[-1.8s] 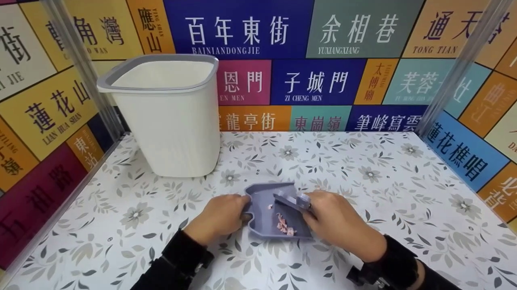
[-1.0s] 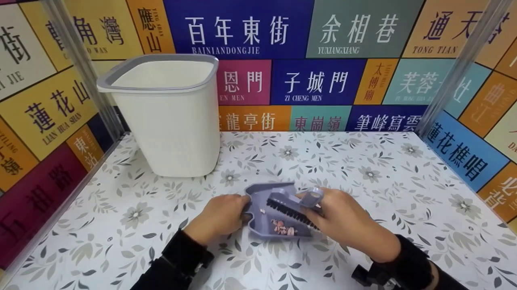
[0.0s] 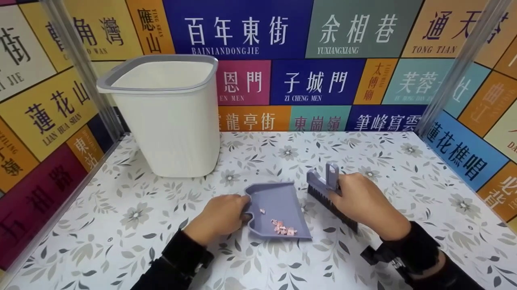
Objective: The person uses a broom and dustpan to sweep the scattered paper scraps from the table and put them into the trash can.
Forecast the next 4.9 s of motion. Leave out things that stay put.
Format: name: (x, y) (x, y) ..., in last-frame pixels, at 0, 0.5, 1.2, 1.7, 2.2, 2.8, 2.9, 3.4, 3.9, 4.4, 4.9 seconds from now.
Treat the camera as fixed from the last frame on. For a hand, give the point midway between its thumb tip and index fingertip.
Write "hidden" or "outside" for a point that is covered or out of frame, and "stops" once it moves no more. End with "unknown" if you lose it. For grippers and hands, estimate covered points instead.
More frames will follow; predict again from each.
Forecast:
purple dustpan: (275, 211) (274, 211) (274, 211) (274, 212) (267, 201) (253, 168) (249, 160) (226, 115) (179, 70) (146, 68) (136, 72)
purple hand brush with black bristles: (330, 193) (339, 189) (347, 185) stops
pile of pink paper scraps: (283, 229) (283, 229) (283, 229) (283, 229) (276, 220) (264, 187) (261, 178) (240, 126) (192, 73) (176, 71) (163, 70)
left hand: (253, 210) (253, 210) (253, 209) (252, 210) (245, 201) (227, 170) (222, 161) (195, 114) (147, 73) (115, 65) (107, 73)
right hand: (338, 189) (345, 181) (357, 174) stops

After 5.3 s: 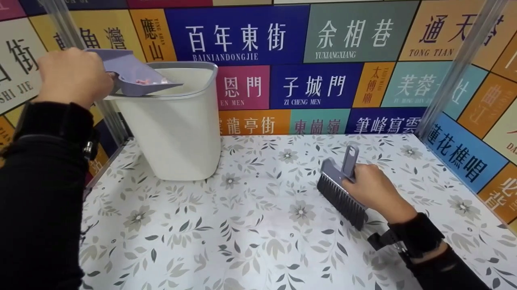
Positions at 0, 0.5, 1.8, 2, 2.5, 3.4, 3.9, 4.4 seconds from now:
purple dustpan: (133, 74) (139, 60) (162, 51) (159, 50) (149, 50) (169, 32) (212, 56) (252, 103)
left hand: (104, 80) (116, 61) (134, 48) (129, 48) (119, 48) (133, 37) (177, 61) (221, 101)

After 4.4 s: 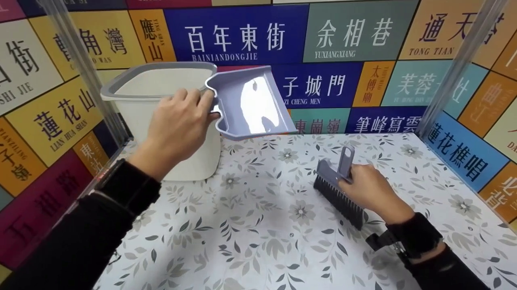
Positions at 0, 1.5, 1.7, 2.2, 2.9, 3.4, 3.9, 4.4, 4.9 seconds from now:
purple dustpan: (250, 102) (277, 205) (279, 207) (285, 208) (285, 208) (287, 209) (284, 208) stops
purple hand brush with black bristles: (339, 187) (338, 187) (338, 187) (338, 187) (337, 188) (312, 187) (288, 212) (291, 211) (291, 209)
left hand: (220, 101) (258, 193) (260, 195) (265, 198) (255, 199) stops
right hand: (347, 179) (345, 179) (345, 179) (346, 179) (343, 179) (319, 185) (296, 212) stops

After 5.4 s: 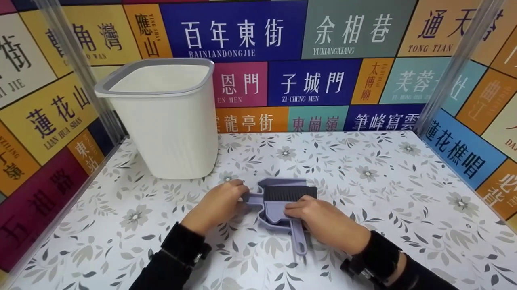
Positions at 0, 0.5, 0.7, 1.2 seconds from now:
left hand: (255, 199) (250, 175) (246, 168) unknown

